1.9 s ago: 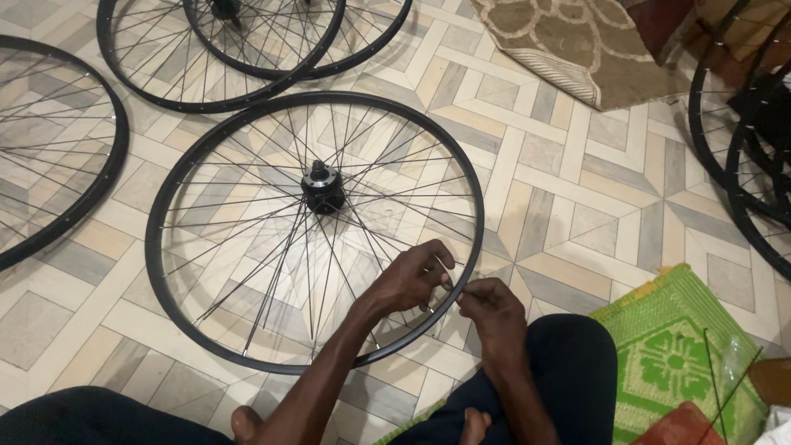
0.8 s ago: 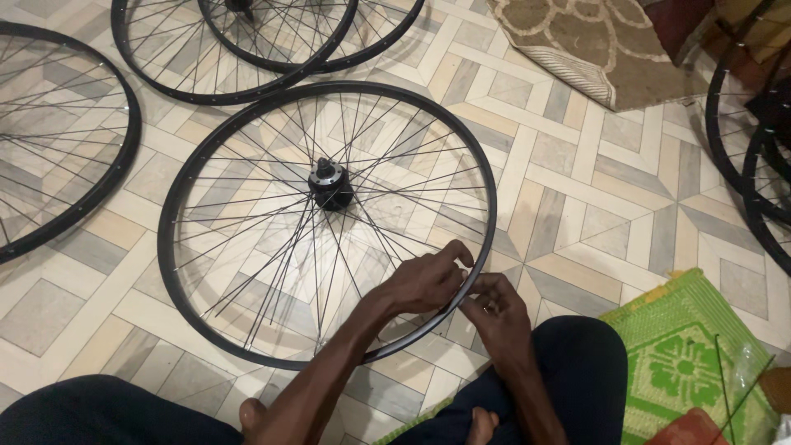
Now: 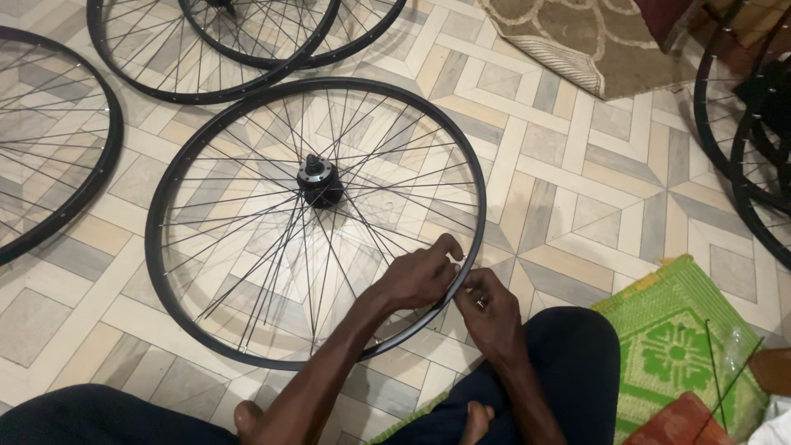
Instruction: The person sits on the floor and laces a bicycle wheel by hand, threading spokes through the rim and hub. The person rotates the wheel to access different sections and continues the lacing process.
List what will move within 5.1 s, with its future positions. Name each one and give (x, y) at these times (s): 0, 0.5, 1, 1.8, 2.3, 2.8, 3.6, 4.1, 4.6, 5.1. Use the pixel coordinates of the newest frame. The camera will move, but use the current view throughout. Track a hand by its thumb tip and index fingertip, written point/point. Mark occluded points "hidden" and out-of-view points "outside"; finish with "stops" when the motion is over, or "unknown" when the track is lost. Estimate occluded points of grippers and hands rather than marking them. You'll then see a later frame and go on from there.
left hand: (452, 270)/(454, 254) (453, 273)/(456, 255) (453, 273)/(455, 257) (453, 273)/(458, 256) (443, 323)/(441, 288) (470, 286)/(450, 289) (452, 266)/(451, 255) (454, 267)/(450, 257) (454, 268)/(447, 256) (451, 273)/(451, 264)
right hand: (457, 292)/(462, 286) (457, 293)/(462, 289) (456, 293)/(462, 289) (455, 291)/(460, 287) (465, 282)/(466, 279) (491, 283)/(481, 271) (469, 285)/(472, 278) (464, 289)/(469, 284) stops

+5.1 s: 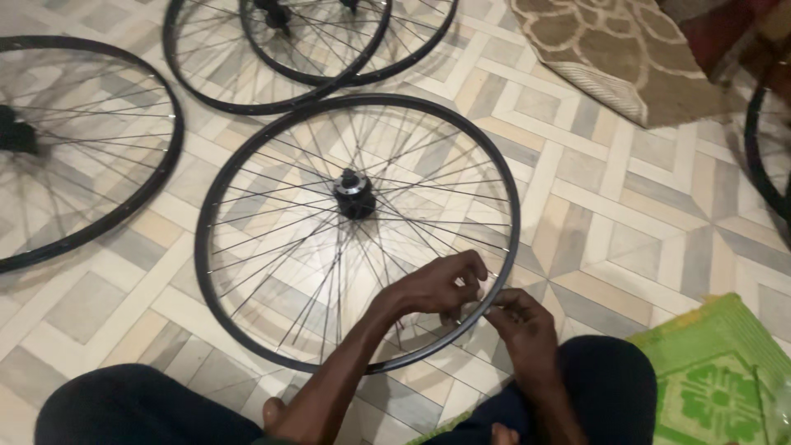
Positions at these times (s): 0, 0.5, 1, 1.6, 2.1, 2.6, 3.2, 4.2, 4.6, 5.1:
left hand: (476, 290)/(476, 281) (483, 299)/(475, 296) (484, 301)/(472, 303) (482, 302)/(471, 304) (491, 297)/(477, 303) (493, 294)/(477, 304) (355, 265)/(343, 232) (457, 268)/(413, 250) (484, 283)/(477, 283) (490, 290)/(491, 286)
right hand: (486, 311)/(487, 302) (490, 314)/(489, 304) (492, 320)/(491, 309) (489, 320)/(490, 311) (491, 319)/(491, 308) (491, 316)/(492, 306) (493, 309)/(495, 302) (512, 292)/(510, 285) (510, 293)/(507, 290) (516, 295)/(514, 292)

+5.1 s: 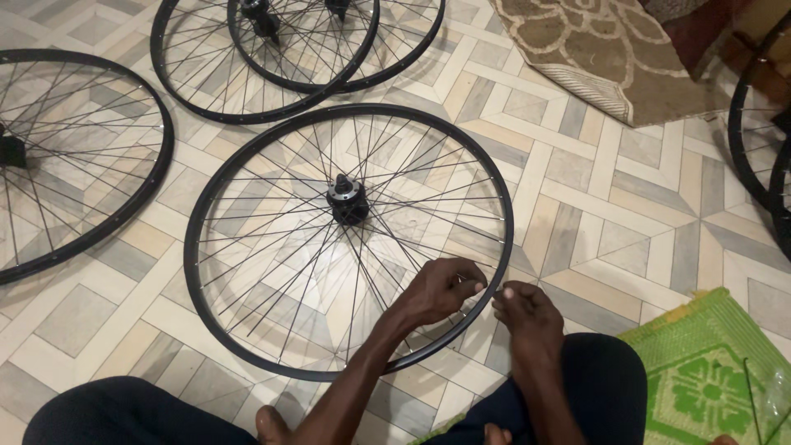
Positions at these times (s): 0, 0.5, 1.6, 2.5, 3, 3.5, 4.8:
black spoked bicycle wheel with silver hub flange: (349, 230) (347, 231) (347, 230) (358, 229) (354, 231) (353, 234) (385, 251)
left hand: (480, 287)/(481, 284) (480, 278)/(477, 275) (468, 289)/(469, 279) (473, 294)/(480, 276) (478, 293)/(482, 274) (476, 294)/(483, 278) (227, 186)/(228, 191)
right hand: (507, 292)/(505, 289) (494, 299)/(498, 294) (487, 306)/(489, 300) (490, 314)/(492, 302) (487, 309)/(489, 299) (485, 309)/(490, 301) (536, 331)/(552, 316)

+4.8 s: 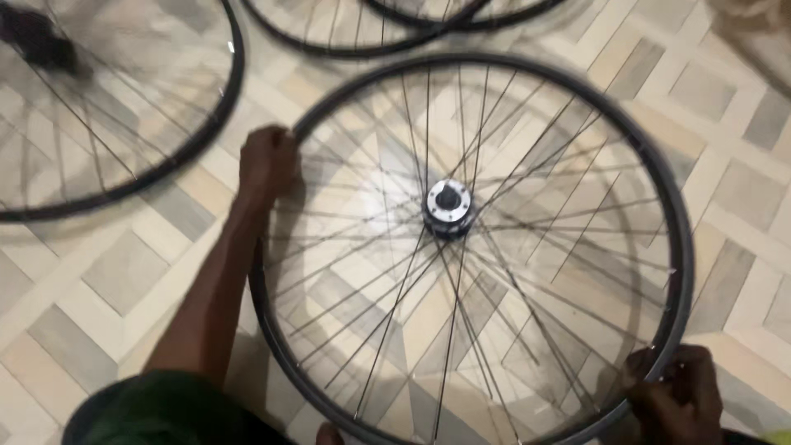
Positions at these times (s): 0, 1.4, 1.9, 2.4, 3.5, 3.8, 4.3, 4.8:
black spoked bicycle wheel with silver hub flange: (467, 245) (465, 243) (465, 248) (462, 248) (459, 248) (457, 248) (456, 246) (450, 249)
left hand: (295, 130)/(294, 135) (304, 132)/(293, 138) (293, 123)/(292, 117) (292, 125)/(293, 119) (318, 102)/(318, 100) (315, 108)/(315, 105) (340, 87)/(338, 84) (338, 89)/(336, 91)
right hand: (630, 378)/(658, 366) (611, 382)/(640, 366) (613, 377)/(642, 362) (609, 371)/(648, 348) (603, 374)/(641, 356) (601, 366)/(639, 353) (601, 373)/(642, 361) (597, 377)/(633, 364)

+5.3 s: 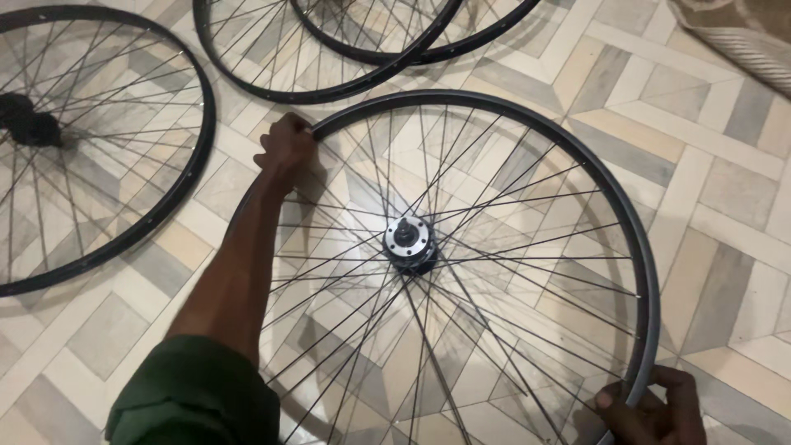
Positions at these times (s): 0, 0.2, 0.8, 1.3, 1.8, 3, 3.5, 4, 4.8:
black spoked bicycle wheel with silver hub flange: (435, 277) (432, 277) (426, 279) (421, 280) (421, 277) (421, 276) (417, 281) (422, 279) (417, 284)
left hand: (311, 129)/(312, 126) (326, 113)/(333, 107) (329, 114)/(330, 117) (347, 101)/(339, 103) (362, 97)/(363, 104) (426, 115)/(403, 85) (403, 105)/(402, 97) (402, 85)/(387, 81) (405, 102)/(402, 104)
right hand: (606, 396)/(643, 380) (603, 397)/(642, 379) (601, 395)/(635, 383) (595, 391)/(629, 382) (600, 399)/(637, 389) (596, 398)/(617, 383) (612, 397)/(644, 383) stops

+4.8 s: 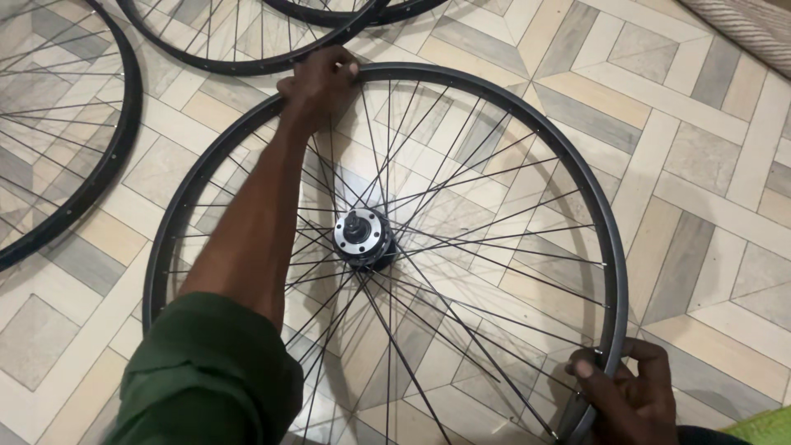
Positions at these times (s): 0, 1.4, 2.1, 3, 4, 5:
black spoked bicycle wheel with silver hub flange: (381, 263) (360, 286) (356, 275) (354, 263) (361, 264) (361, 258)
left hand: (359, 65)/(357, 67) (431, 313)/(439, 296) (554, 418)/(523, 390) (546, 362)/(545, 343) (552, 369)/(541, 345) (553, 359)/(557, 326)
right hand: (584, 368)/(611, 347) (579, 375)/(592, 321) (588, 346)/(590, 318) (558, 367)/(562, 351) (556, 367)/(559, 354) (548, 351)/(550, 341)

